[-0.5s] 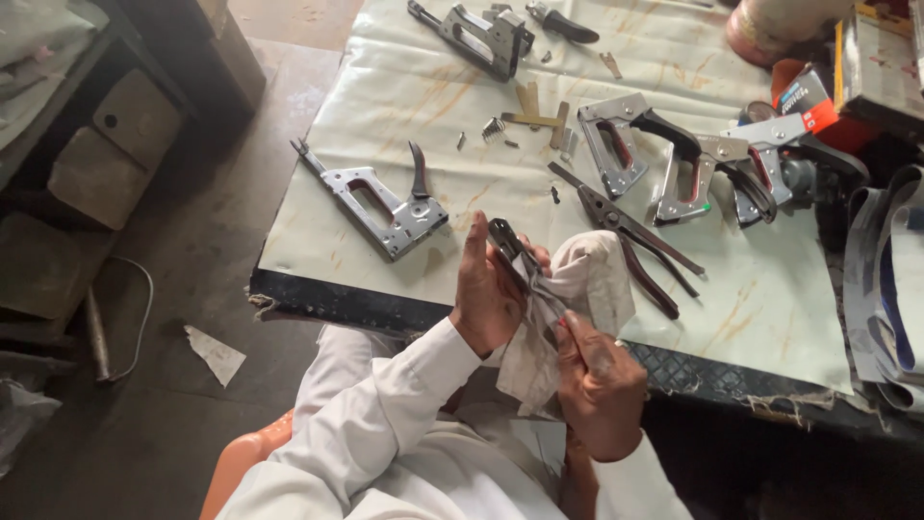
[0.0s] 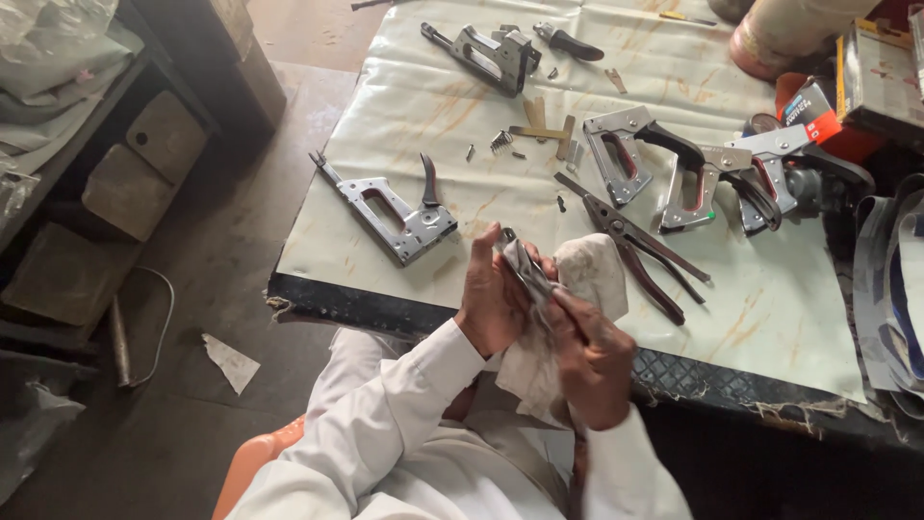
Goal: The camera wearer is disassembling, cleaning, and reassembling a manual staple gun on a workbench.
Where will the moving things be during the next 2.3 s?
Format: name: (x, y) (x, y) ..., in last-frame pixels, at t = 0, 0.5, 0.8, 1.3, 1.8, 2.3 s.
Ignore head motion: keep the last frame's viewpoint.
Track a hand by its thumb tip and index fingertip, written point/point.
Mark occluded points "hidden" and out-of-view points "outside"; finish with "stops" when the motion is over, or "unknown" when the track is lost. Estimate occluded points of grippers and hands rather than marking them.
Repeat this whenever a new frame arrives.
metal staple gun handle part: (520, 261) (519, 260) (517, 264) (510, 260) (489, 251) (502, 242)
stained white rag: (567, 315) (571, 294) (567, 301) (573, 312) (567, 317) (554, 320)
thin metal cleaning tool: (543, 286) (532, 276) (535, 290) (544, 316) (536, 326) (586, 276)
left hand: (491, 224)/(530, 257) (494, 223)/(529, 255) (485, 224)/(527, 255) (471, 227)/(519, 255) (453, 218)/(499, 237) (451, 204)/(496, 227)
right hand: (557, 309)/(563, 292) (530, 307)/(535, 284) (536, 321)/(540, 299) (552, 349)/(557, 326) (545, 355)/(549, 333) (585, 326)/(586, 299)

